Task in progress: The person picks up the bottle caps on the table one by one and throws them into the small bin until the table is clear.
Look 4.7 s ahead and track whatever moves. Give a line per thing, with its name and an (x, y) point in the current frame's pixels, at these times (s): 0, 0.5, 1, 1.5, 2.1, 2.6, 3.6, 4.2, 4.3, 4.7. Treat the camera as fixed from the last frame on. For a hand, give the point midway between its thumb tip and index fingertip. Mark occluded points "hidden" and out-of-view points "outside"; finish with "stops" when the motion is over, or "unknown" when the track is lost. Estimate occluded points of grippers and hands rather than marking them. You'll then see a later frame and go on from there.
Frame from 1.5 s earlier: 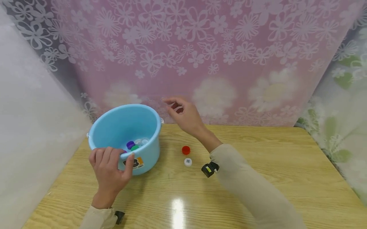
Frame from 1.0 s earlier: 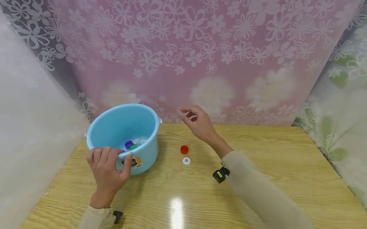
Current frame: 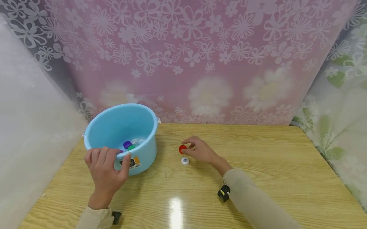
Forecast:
red bottle cap: (182, 149) (183, 149) (183, 149) (183, 148) (184, 120) (176, 102) (140, 120) (137, 128) (137, 130) (138, 141)
right hand: (186, 147) (184, 148) (184, 149) (184, 147) (185, 121) (177, 103) (143, 121) (139, 129) (138, 130) unknown

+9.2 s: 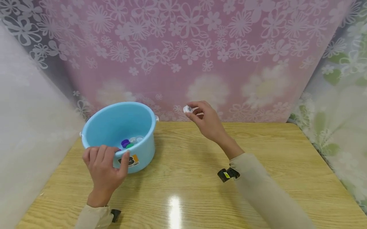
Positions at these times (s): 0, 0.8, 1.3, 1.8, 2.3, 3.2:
white bottle cap: (188, 109) (151, 89) (137, 101) (129, 110) (129, 114) hidden
right hand: (190, 110) (156, 90) (141, 101) (132, 111) (132, 116) unknown

